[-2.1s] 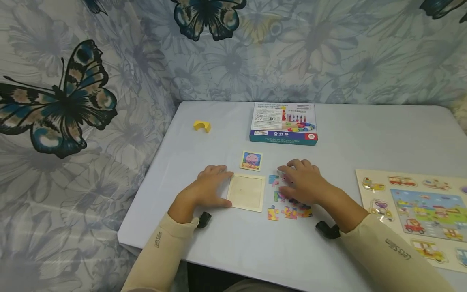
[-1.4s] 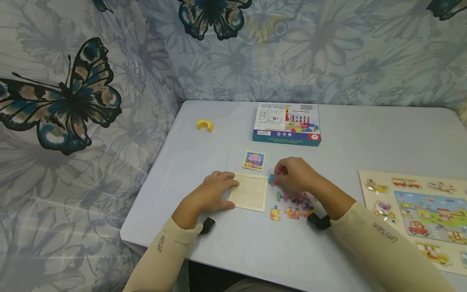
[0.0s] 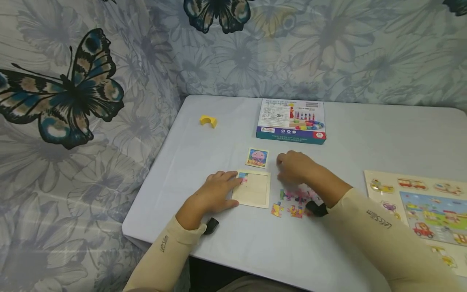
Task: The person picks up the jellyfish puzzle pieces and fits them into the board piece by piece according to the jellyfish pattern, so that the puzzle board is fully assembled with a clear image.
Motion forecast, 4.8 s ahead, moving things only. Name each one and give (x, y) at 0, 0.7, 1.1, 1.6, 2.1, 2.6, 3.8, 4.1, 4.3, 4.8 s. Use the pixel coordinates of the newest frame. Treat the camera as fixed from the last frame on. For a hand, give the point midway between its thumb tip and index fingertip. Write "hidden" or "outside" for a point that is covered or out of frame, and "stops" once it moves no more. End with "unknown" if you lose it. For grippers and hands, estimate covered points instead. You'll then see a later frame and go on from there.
pink jellyfish head puzzle piece: (286, 177) (271, 176) (251, 178) (250, 177) (254, 177) stops
blue corner puzzle piece: (313, 182) (313, 182) (313, 182) (313, 182) (314, 182) (314, 182) (263, 178) stops
left hand: (247, 192) (249, 190) (252, 189) (253, 188) (253, 188) (260, 191) (264, 192) (263, 192) (263, 192) (255, 186)
right hand: (283, 172) (279, 177) (258, 177) (261, 176) (308, 176) (321, 182) (269, 178) (271, 176) (271, 176) (290, 193)

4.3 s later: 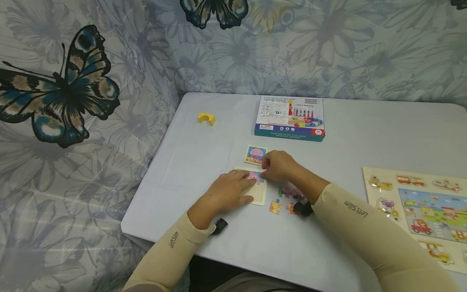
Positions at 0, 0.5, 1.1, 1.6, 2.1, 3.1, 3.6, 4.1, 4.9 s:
green and pink edge puzzle piece: (283, 191) (282, 191) (283, 186) (245, 184) (239, 185) (243, 184) (243, 184) (243, 184) hidden
pink and purple centre puzzle piece: (296, 192) (296, 192) (296, 192) (296, 192) (296, 192) (296, 192) (299, 194) (298, 192) (249, 181)
left hand: (261, 190) (253, 184) (250, 188) (247, 184) (246, 177) (248, 177) (255, 180) stops
right hand: (269, 174) (288, 191) (291, 186) (254, 185) (247, 179) (299, 192) (304, 196) (303, 191) (257, 178)

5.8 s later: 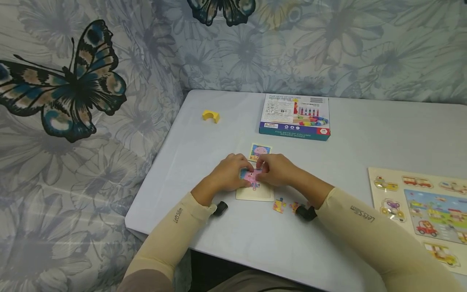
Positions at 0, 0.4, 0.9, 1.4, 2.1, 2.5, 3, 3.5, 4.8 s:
pink and blue edge puzzle piece: hidden (317, 193) (318, 194) (297, 181) (265, 181) stops
left hand: (258, 179) (262, 179) (269, 182) (267, 181) (266, 181) (268, 180) stops
right hand: (265, 174) (309, 184) (325, 195) (305, 182) (275, 182) (276, 180) (277, 178) (277, 178) (286, 209)

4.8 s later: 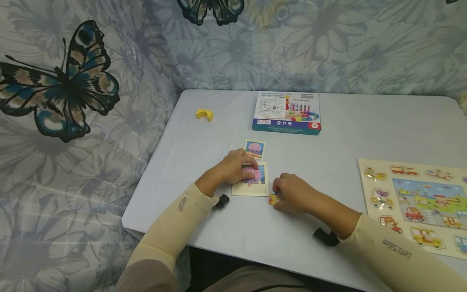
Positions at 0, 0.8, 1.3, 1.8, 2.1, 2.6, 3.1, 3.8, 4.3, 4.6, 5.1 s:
yellow and orange corner puzzle piece: (274, 200) (237, 187) stops
orange and pink edge puzzle piece: (292, 201) (292, 201) (292, 201) (292, 201) (292, 201) (291, 201) (285, 196) (249, 187) stops
left hand: (263, 174) (247, 168) (248, 169) (248, 169) (252, 171) (251, 185) (250, 185) (249, 184) (249, 183) (252, 182) (253, 183)
right hand: (280, 202) (245, 191) (247, 194) (283, 197) (299, 203) (300, 205) (293, 197) (256, 192) (252, 191) (252, 192) (260, 196)

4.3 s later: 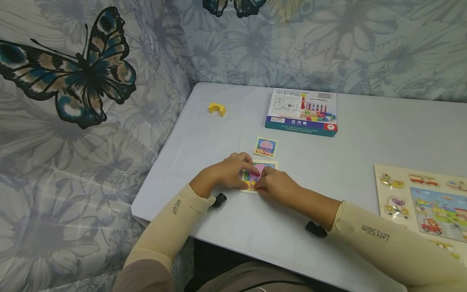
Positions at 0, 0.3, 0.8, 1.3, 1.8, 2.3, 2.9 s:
yellow, pink and blue corner puzzle piece: hidden hidden hidden (321, 204) (321, 203) (289, 193) (271, 188)
left hand: (260, 182) (263, 181) (264, 182) (265, 183) (266, 184) (273, 184) (273, 184)
right hand: (263, 190) (263, 191) (271, 195) (323, 200) (332, 208) (299, 197) (280, 191)

